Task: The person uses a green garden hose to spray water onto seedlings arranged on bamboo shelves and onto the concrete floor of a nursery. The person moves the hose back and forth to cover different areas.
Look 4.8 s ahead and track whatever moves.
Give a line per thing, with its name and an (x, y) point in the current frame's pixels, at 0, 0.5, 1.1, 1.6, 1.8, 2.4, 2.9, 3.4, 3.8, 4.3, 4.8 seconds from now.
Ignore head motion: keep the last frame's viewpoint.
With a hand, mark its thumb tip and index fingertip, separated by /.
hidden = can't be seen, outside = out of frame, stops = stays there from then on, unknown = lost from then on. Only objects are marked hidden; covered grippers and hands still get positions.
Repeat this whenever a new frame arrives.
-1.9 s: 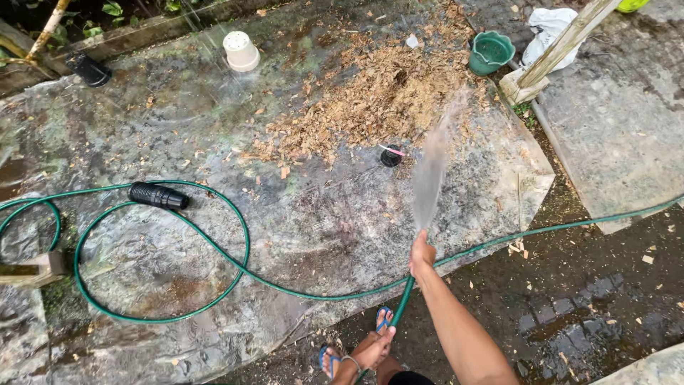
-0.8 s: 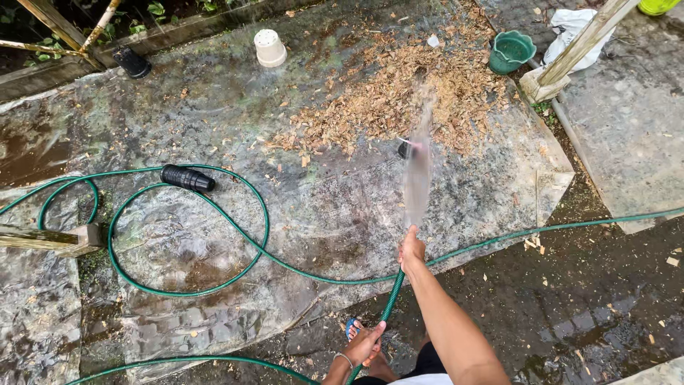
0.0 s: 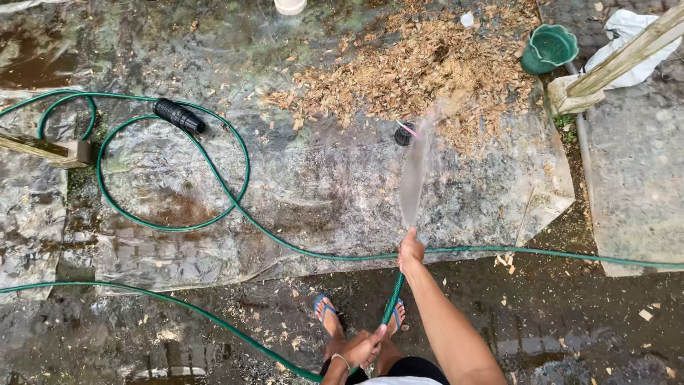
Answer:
green garden hose: (394, 297) (396, 296) (394, 309) (389, 259) (391, 211) (423, 73) (401, 49) (398, 52) (399, 58) stops
left hand: (385, 322)/(372, 349) (385, 319)/(371, 345) (383, 319)/(366, 345) (382, 253)/(369, 278) (389, 227)/(377, 250) (414, 125)/(404, 162) (395, 108)/(392, 146) (394, 113)/(388, 151) stops
right hand: (415, 222)/(405, 243) (424, 221)/(412, 240) (438, 238)/(420, 257) (408, 189)/(396, 214) (411, 116)/(400, 150) outside outside outside outside outside outside

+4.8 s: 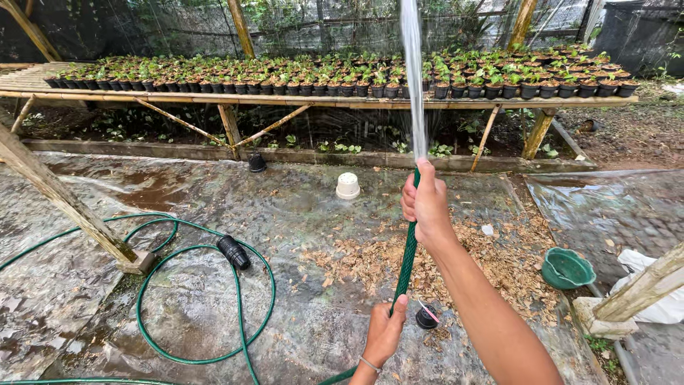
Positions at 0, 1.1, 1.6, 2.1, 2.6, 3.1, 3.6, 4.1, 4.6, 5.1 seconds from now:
green garden hose: (407, 260) (433, 255) (445, 252) (447, 252) (448, 256) stops
left hand: (404, 297)/(397, 326) (427, 293)/(416, 323) (438, 289)/(429, 320) (441, 288)/(430, 318) (441, 293)/(432, 322) (440, 295)/(431, 324) stops
right hand: (424, 159)/(419, 194) (457, 153)/(450, 189) (468, 152)/(462, 185) (467, 154)/(463, 187) (469, 160)/(464, 192) (467, 164)/(463, 195) (469, 166)/(464, 196) stops

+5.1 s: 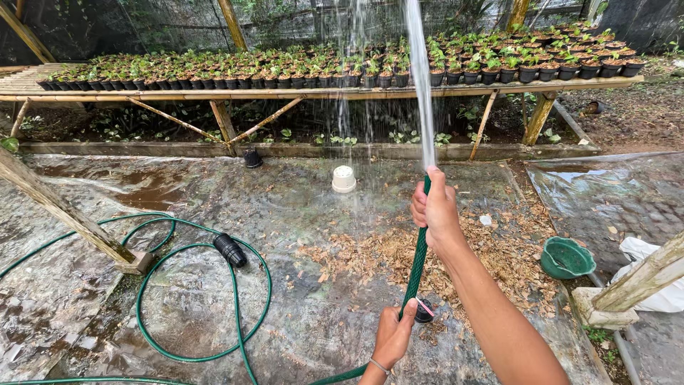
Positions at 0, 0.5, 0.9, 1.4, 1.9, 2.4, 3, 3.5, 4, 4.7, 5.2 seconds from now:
green garden hose: (418, 264) (419, 263) (419, 263) (417, 267) (429, 282) (427, 290) (427, 290) (428, 286) (428, 286) (427, 287) (446, 292)
left hand: (415, 301)/(405, 330) (414, 300)/(404, 330) (415, 300)/(406, 329) (413, 305)/(402, 333) (421, 316)/(400, 338) (421, 322)/(402, 346) (421, 322)/(400, 347) (422, 318)/(401, 344) (422, 320)/(403, 345) (422, 320)/(403, 347) (439, 326)/(419, 351)
right hand: (434, 166)/(429, 200) (434, 166)/(429, 199) (434, 164)/(429, 199) (436, 171)/(430, 205) (467, 189)/(453, 225) (469, 196)/(451, 232) (471, 193)/(454, 231) (472, 188)/(455, 226) (472, 188)/(454, 226) (469, 189)/(452, 226) (490, 194)/(472, 230)

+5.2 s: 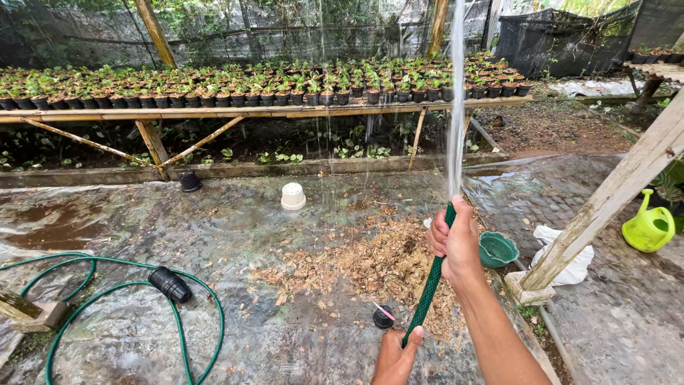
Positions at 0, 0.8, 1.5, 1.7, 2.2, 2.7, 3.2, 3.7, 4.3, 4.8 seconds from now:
green garden hose: (427, 293) (528, 252) (530, 252) (530, 254) (531, 254) (531, 254) (529, 254) (529, 256) (505, 265) (473, 274)
left hand: (421, 328)/(405, 356) (517, 290)/(510, 321) (519, 288)/(513, 318) (518, 289)/(513, 319) (518, 291)/(510, 322) (517, 291)/(509, 322) (515, 291)/(511, 322) (516, 292)/(508, 325) (492, 304)/(482, 334) (456, 310)/(442, 337)
right hand: (461, 197)/(449, 231) (550, 153)/(548, 186) (550, 158)/(550, 188) (550, 160)/(550, 190) (552, 160)/(552, 190) (554, 160)/(554, 191) (553, 161)/(552, 191) (550, 163)/(549, 194) (537, 170)/(531, 203) (524, 179)/(507, 212)

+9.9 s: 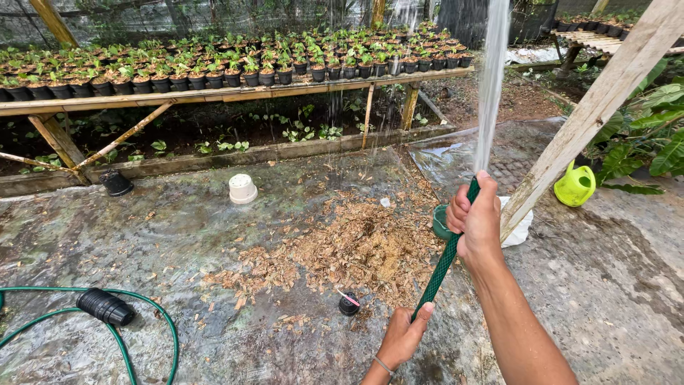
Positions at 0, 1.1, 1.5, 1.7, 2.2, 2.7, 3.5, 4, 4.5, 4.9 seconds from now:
green garden hose: (440, 271) (457, 285) (458, 284) (458, 285) (459, 283) (463, 282) (475, 285) (485, 247) (442, 253) (476, 298)
left hand: (430, 304)/(416, 336) (444, 317)/(429, 346) (443, 317)/(428, 346) (445, 317)/(426, 346) (446, 317)/(427, 345) (449, 315)/(433, 343) (460, 318)/(444, 346) unknown
right hand: (485, 170)/(471, 207) (513, 189)/(495, 226) (514, 189)/(494, 226) (514, 190)/(494, 227) (516, 190)/(496, 228) (521, 188)/(500, 225) (533, 194)/(515, 228) (509, 177)/(495, 201) (493, 183)/(479, 205) (510, 208)/(493, 234)

